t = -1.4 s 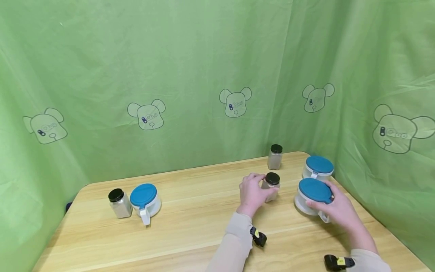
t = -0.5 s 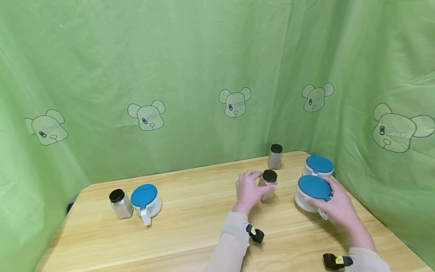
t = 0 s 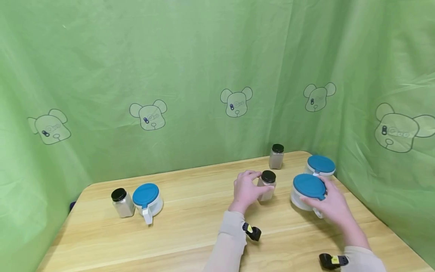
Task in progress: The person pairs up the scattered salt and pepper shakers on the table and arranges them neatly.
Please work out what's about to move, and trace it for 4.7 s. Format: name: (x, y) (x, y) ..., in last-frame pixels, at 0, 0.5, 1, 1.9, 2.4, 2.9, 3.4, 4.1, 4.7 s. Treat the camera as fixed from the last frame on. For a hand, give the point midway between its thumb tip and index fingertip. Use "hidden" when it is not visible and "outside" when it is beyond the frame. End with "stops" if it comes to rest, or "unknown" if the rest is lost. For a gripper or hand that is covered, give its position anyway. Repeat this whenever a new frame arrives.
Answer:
glass shaker with black lid: (266, 185) (263, 185) (257, 184) (253, 184) (250, 185) (240, 185) (231, 185) (220, 184) (213, 184)
white seasoning pot with blue lid: (308, 193) (300, 191) (295, 190) (285, 188) (282, 189) (274, 187) (263, 186) (252, 185) (243, 183)
left hand: (277, 178) (274, 178) (268, 177) (264, 177) (260, 178) (249, 178) (241, 178) (231, 177) (224, 176)
right hand: (319, 183) (311, 183) (305, 182) (296, 180) (293, 181) (285, 180) (274, 178) (263, 177) (254, 176)

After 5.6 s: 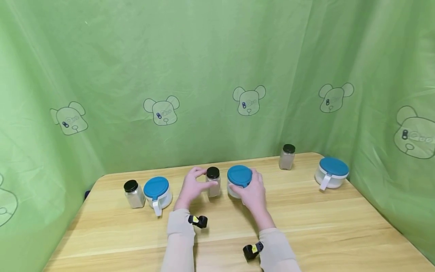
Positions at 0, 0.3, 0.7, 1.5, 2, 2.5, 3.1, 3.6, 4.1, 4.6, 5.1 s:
white seasoning pot with blue lid: (239, 182) (237, 182) (235, 184) (232, 184) stops
right hand: (250, 175) (248, 176) (246, 177) (244, 178) (242, 178) (242, 178) (241, 179) (240, 179) (240, 179) (240, 177) (241, 172)

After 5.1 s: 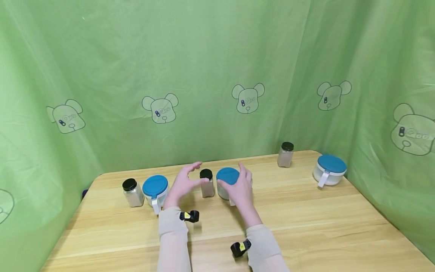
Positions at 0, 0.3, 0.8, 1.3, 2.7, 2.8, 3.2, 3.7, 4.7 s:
left hand: (216, 170) (217, 167) (219, 164) (226, 165) (255, 175) (256, 175) (262, 173) (274, 172) (286, 162)
right hand: (240, 170) (241, 168) (248, 165) (262, 164) (309, 159) (313, 159) (327, 160) (337, 163) (342, 162)

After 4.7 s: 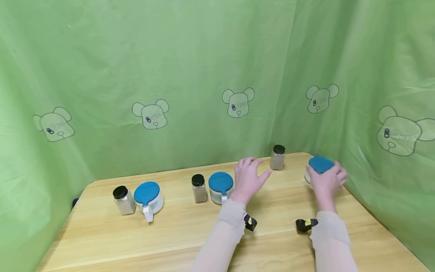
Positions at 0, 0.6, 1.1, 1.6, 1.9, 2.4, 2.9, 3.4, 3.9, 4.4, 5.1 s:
left hand: (277, 165) (281, 158) (283, 156) (285, 153) (286, 154) (285, 154) (286, 154) stops

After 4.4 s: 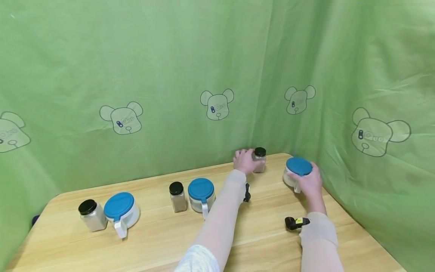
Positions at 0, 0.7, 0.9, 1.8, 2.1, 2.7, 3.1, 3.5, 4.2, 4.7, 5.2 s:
glass shaker with black lid: (259, 159) (260, 161) (259, 162) (259, 163) (259, 164) (259, 165) (258, 168) (256, 172) (254, 178) (255, 181) (255, 183)
white seasoning pot with blue lid: (298, 172) (297, 171) (297, 171) (295, 170) (295, 170) (291, 170) (289, 171) (288, 173) (282, 177) (280, 178) (279, 181)
left hand: (269, 155) (270, 157) (270, 157) (270, 157) (270, 158) (269, 159) (268, 161) (266, 165) (265, 170) (265, 174) (265, 176)

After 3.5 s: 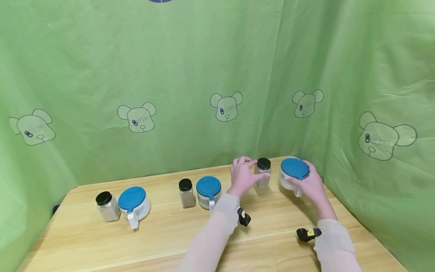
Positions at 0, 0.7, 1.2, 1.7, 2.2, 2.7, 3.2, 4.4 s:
glass shaker with black lid: (262, 172) (261, 177) (261, 180) (261, 182) (260, 185) stops
white seasoning pot with blue lid: (294, 175) (288, 178) (286, 179) (285, 182) (283, 184) (281, 186) stops
left hand: (273, 166) (271, 170) (271, 174) (272, 176) (271, 178) (270, 179) stops
right hand: (305, 167) (298, 170) (297, 172) (296, 175) (294, 177) (292, 179) stops

